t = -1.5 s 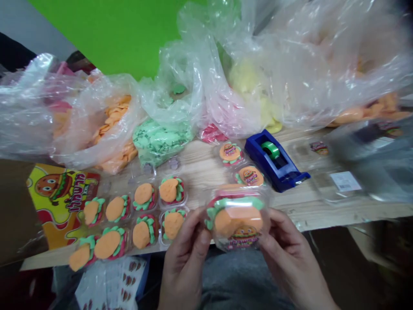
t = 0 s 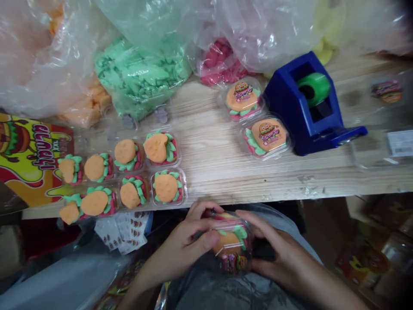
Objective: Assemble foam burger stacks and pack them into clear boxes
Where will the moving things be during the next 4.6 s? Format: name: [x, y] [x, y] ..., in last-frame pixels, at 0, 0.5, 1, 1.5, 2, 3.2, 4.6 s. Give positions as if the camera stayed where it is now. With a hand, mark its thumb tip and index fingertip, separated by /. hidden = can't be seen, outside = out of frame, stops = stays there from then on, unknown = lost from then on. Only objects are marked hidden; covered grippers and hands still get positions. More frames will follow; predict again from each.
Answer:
clear box with foam burger: [230, 245] [230, 245] [231, 244] [235, 244] [236, 242] [235, 248] [242, 249]
left hand: [220, 235]/[236, 231] [200, 255]/[237, 238] [202, 251]/[225, 236] [220, 258]/[235, 236] [224, 252]/[231, 236] [201, 242]/[193, 217] [227, 231]/[226, 226]
right hand: [246, 263]/[236, 215] [251, 247]/[243, 217] [251, 248]/[244, 219] [252, 245]/[245, 216] [253, 245]/[244, 216] [251, 255]/[243, 231] [261, 231]/[253, 224]

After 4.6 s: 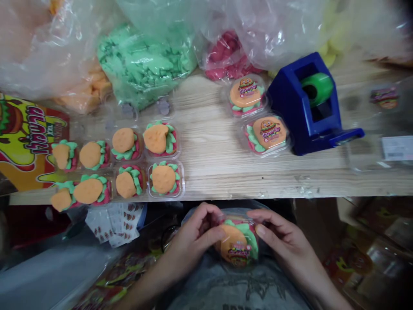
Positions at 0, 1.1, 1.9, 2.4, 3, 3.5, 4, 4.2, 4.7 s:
clear box with foam burger: [237, 242] [236, 241] [236, 238] [234, 243] [242, 239] [248, 248] [254, 251] [260, 260] [260, 235]
left hand: [223, 224]/[222, 219] [214, 235]/[217, 243] [214, 233]/[216, 215] [216, 220]/[225, 230] [227, 228]/[223, 228] [231, 244]/[234, 245] [242, 238]/[237, 244] [258, 254]/[250, 259] [241, 220]/[251, 219]
right hand: [256, 226]/[248, 219] [256, 226]/[249, 216] [256, 224]/[247, 217] [253, 238]/[246, 234] [259, 227]/[255, 224] [259, 243]/[249, 243] [266, 243]/[257, 245] [260, 251]/[255, 258] [281, 221]/[275, 223]

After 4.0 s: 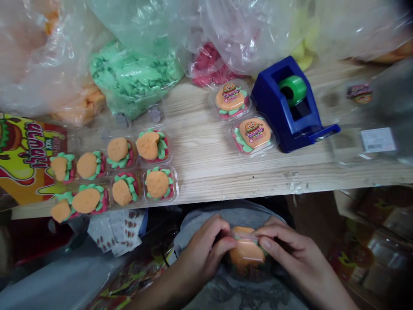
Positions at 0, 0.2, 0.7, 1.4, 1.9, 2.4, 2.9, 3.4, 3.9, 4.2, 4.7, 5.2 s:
clear box with foam burger: [246, 250] [250, 257] [247, 234] [238, 245] [241, 236] [249, 193] [214, 165] [210, 165] [212, 156] [227, 150] [224, 155] [229, 164]
left hand: [234, 238]/[230, 244] [247, 252]/[242, 257] [230, 219]/[239, 218] [226, 233]/[229, 238] [220, 210]/[229, 215] [219, 197]/[220, 194] [198, 172]/[198, 172] [210, 164]/[193, 160] [203, 142]/[198, 136] [212, 135]/[212, 125] [211, 148]/[197, 135] [211, 149]/[234, 146]
right hand: [257, 241]/[249, 243] [252, 249]/[247, 257] [268, 218]/[263, 220] [247, 239]/[243, 243] [256, 219]/[252, 228] unknown

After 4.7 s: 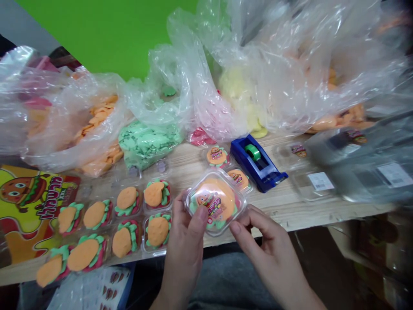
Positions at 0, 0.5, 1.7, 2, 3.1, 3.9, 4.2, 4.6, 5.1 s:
clear box with foam burger: [215, 201] [220, 208] [221, 222] [197, 184] [188, 165] stops
clear box with foam burger: [158, 231] [158, 231] [158, 231] [158, 231] [192, 247] [213, 237] [210, 225] stops
clear box with foam burger: [156, 195] [156, 195] [156, 195] [156, 195] [163, 190] [161, 194] stops
left hand: [203, 202]/[195, 190] [204, 199]/[220, 195] [208, 210]/[224, 218] [194, 184]/[185, 171] [148, 152]/[151, 148] [188, 220]/[200, 207] [199, 234]/[212, 219] [212, 254]/[224, 245] [201, 241]/[191, 216]
right hand: [232, 221]/[245, 244] [230, 235]/[229, 247] [219, 239]/[213, 200] [226, 206]/[221, 189] [198, 222]/[199, 226] [232, 240]/[225, 228] [223, 245]/[222, 216] [229, 242]/[219, 226] [226, 230]/[231, 220]

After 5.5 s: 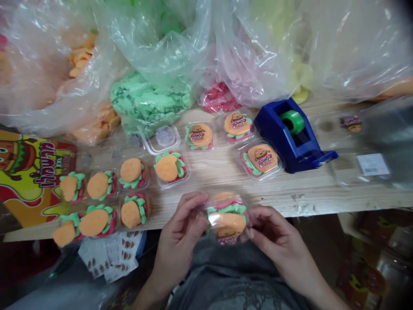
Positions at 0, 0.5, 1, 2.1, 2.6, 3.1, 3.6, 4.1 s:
clear box with foam burger: [227, 219] [235, 235] [240, 253] [246, 260] [253, 274] [240, 261] [225, 273] [236, 250]
left hand: [202, 218]/[205, 199] [203, 227]/[213, 221] [221, 247]/[232, 247] [220, 234]/[225, 217] [217, 248]/[218, 228] [213, 238]/[224, 238] [235, 256]/[240, 264] [211, 242]/[212, 228]
right hand: [247, 228]/[248, 218] [261, 235]/[254, 229] [250, 249]/[246, 240] [266, 234]/[259, 232] [282, 258]/[269, 237] [256, 258]/[251, 252] [245, 277]/[235, 268] [248, 256]/[258, 257]

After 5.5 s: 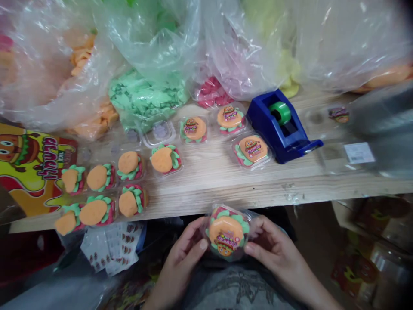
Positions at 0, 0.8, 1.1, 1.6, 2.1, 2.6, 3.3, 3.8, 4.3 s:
clear box with foam burger: [228, 232] [230, 248] [230, 275] [233, 273] [237, 276] [233, 235] [237, 261] [216, 178] [208, 153]
clear box with foam burger: [165, 159] [165, 159] [165, 159] [165, 159] [165, 159] [165, 159] [165, 159] [165, 159] [172, 167]
left hand: [205, 238]/[209, 219] [210, 260]/[210, 231] [206, 288]/[221, 255] [210, 280]/[229, 272] [219, 284]/[233, 276] [208, 230]/[212, 222] [229, 249]/[230, 258] [166, 182]/[171, 170] [151, 123]/[151, 121]
right hand: [245, 244]/[253, 241] [242, 267]/[250, 273] [247, 283]/[251, 294] [258, 294]/[248, 273] [254, 282]/[247, 278] [259, 232]/[257, 233] [238, 251]/[238, 262] [242, 188]/[237, 180] [218, 187]/[214, 172]

